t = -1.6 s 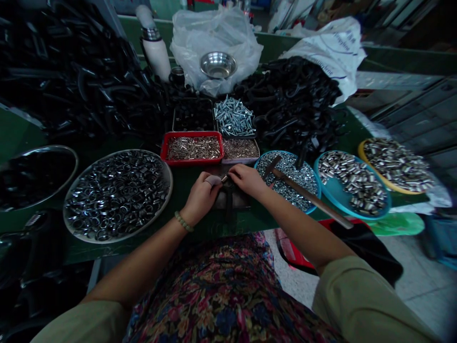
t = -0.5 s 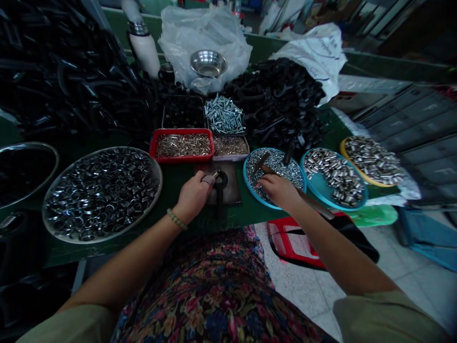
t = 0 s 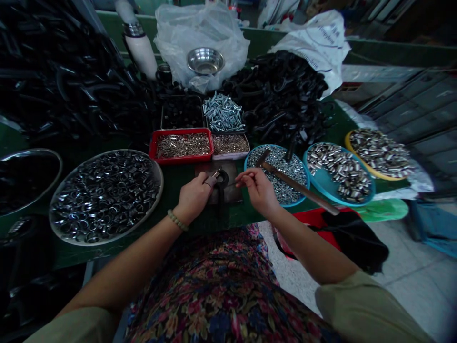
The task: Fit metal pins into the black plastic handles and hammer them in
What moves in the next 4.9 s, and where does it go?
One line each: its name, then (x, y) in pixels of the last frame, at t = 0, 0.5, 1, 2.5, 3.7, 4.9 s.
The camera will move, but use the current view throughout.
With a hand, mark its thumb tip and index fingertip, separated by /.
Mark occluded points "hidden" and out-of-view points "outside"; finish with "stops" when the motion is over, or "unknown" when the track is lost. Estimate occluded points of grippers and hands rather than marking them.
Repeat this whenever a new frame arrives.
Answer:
wooden-handled hammer: (291, 182) (291, 182) (291, 182) (246, 181) (266, 188) (264, 192)
thin metal punch: (234, 185) (223, 183) (227, 176) hidden hidden hidden
left hand: (212, 187)/(214, 184) (211, 193)/(215, 183) (211, 192)/(215, 183) (211, 194)/(215, 186) (232, 142)/(232, 142) (232, 143)/(232, 146)
right hand: (247, 177)/(245, 175) (229, 178)/(227, 178) (249, 167)/(244, 169) (243, 181)/(238, 169) (263, 188)/(257, 182) (260, 191)/(254, 185)

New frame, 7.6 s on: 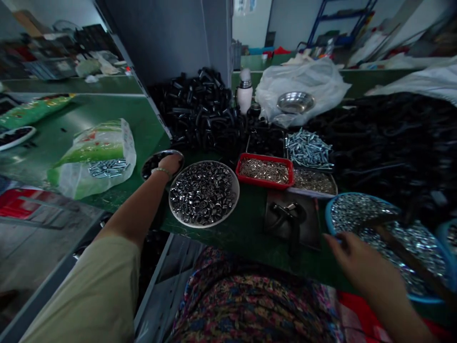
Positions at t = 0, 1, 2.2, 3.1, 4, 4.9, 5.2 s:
black two-handle assembly: (288, 219) (293, 225) (147, 200) hidden hidden hidden hidden
silver bolt: hidden hidden hidden (326, 163) (297, 214) (286, 221) (296, 224)
small black plastic knob: hidden hidden hidden hidden (295, 211) (290, 235) (319, 245)
left hand: (182, 160)/(181, 159) (295, 217)/(290, 211) (138, 205)/(136, 209) (260, 146)/(260, 145) (300, 221)/(295, 207) (225, 190)/(225, 190) (298, 229)/(287, 210)

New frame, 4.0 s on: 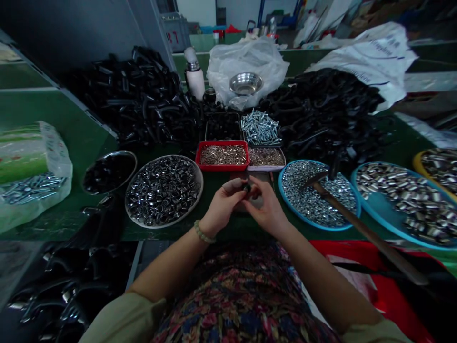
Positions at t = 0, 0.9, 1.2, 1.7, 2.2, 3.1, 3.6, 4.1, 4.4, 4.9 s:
silver bolt: (249, 190) (241, 199) (249, 199) (306, 205) (332, 219) (291, 202) (278, 199) (292, 208) (287, 203) (273, 199)
small black plastic knob: (246, 188) (245, 210) (269, 212) (311, 215) (341, 224) (298, 214) (285, 210) (302, 216) (299, 213) (281, 207)
left hand: (249, 195)/(246, 184) (186, 183)/(186, 183) (249, 203)/(242, 188) (309, 215)/(310, 200) (307, 198)/(310, 197) (285, 195)/(283, 186) (271, 187)/(266, 187) (286, 208)/(284, 203) (266, 197)/(283, 200) (224, 155)/(230, 149)
right hand: (249, 198)/(248, 183) (247, 214)/(240, 209) (258, 220)/(246, 206) (315, 229)/(309, 207) (341, 228)/(339, 219) (300, 217)/(295, 210) (286, 213)/(282, 205) (300, 220)/(291, 211) (299, 216)/(290, 206) (284, 210)/(280, 204)

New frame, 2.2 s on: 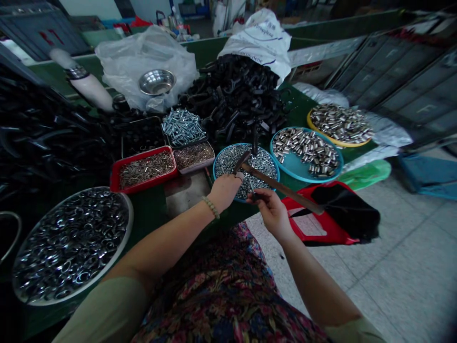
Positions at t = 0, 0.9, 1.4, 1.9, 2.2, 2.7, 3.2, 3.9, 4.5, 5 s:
black plastic handle: hidden hidden hidden hidden hidden hidden hidden (154, 215) (169, 233) (165, 223)
silver bolt: (251, 195) (212, 196) (199, 199) (199, 208) (199, 203) (195, 200) (188, 196) (176, 214) (185, 237) (180, 226)
small black plastic knob: (257, 197) (220, 205) (206, 207) (210, 211) (210, 208) (203, 205) (195, 202) hidden hidden hidden
left hand: (235, 183)/(239, 180) (205, 191)/(204, 183) (191, 189)/(186, 190) (190, 212)/(189, 207) (175, 206)/(189, 203) (97, 183)/(115, 171) unknown
right hand: (258, 201)/(255, 193) (221, 208)/(217, 202) (206, 210)/(203, 203) (207, 217)/(204, 208) (205, 213)/(206, 202) (203, 208)/(205, 201) (193, 204)/(196, 198) (187, 229)/(171, 222) (186, 238)/(187, 225) (174, 232)/(186, 217)

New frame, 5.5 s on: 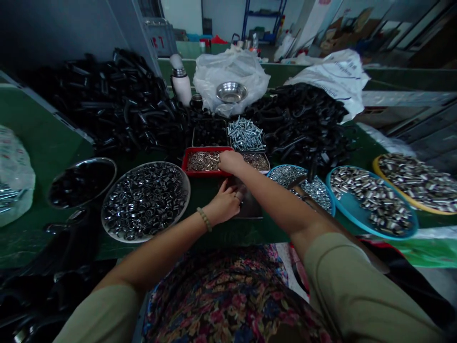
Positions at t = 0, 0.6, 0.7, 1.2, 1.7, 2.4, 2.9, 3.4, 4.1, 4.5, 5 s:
wooden-handled hammer: (318, 208) (318, 208) (318, 208) (318, 208) (279, 204) (349, 215) stops
black plastic handle: (236, 195) (237, 195) (238, 195) (238, 195) (237, 193) (243, 186) (249, 189) (244, 198) (240, 196) (248, 200) (243, 189)
shiny metal sleeve: hidden hidden hidden hidden hidden hidden (364, 195) (257, 191) (244, 191) (250, 190) (235, 181)
left hand: (238, 205)/(246, 192) (237, 206)/(239, 187) (237, 206)/(239, 187) (238, 206)/(239, 188) (238, 205)/(238, 187) (237, 178)/(245, 179) (259, 190)/(247, 176) (246, 189)/(239, 181) (249, 200)/(240, 177) (257, 202)/(252, 187) (247, 187)/(241, 184)
right hand: (221, 161)/(222, 160) (246, 186)/(243, 187) (246, 187)/(244, 188) (273, 190)/(273, 181) (269, 197)/(262, 188) (343, 194)/(345, 193) (360, 198)/(362, 195) (267, 195)/(262, 187) (253, 191)/(249, 188) (257, 194)/(251, 194) (314, 163)/(325, 157)

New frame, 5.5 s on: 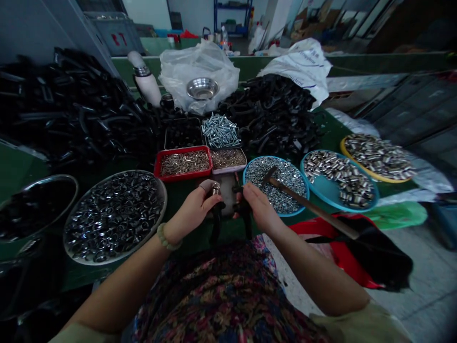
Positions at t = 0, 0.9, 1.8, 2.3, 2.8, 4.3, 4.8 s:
wooden-handled hammer: (306, 202) (306, 202) (306, 202) (306, 202) (295, 199) (299, 203) (299, 203)
black plastic handle: (216, 210) (215, 210) (205, 197) (205, 197) (213, 200) stops
curved black plastic lever handle: (244, 210) (237, 226) (211, 206) (211, 206) (224, 193) (223, 202) (227, 206)
shiny metal sleeve: (216, 190) hidden (228, 200) (228, 200) (229, 198) (218, 184) (218, 190)
left hand: (222, 195)/(221, 194) (223, 207)/(223, 203) (188, 157)/(190, 157) (210, 184)/(212, 184) (214, 197)/(217, 198) (216, 200)/(222, 196) (214, 214)/(215, 206)
right hand: (246, 186)/(242, 198) (230, 193)/(227, 207) (213, 167)/(212, 167) (234, 193)/(233, 193) (265, 186)/(264, 179) (245, 179)/(249, 177) (237, 178)/(237, 177)

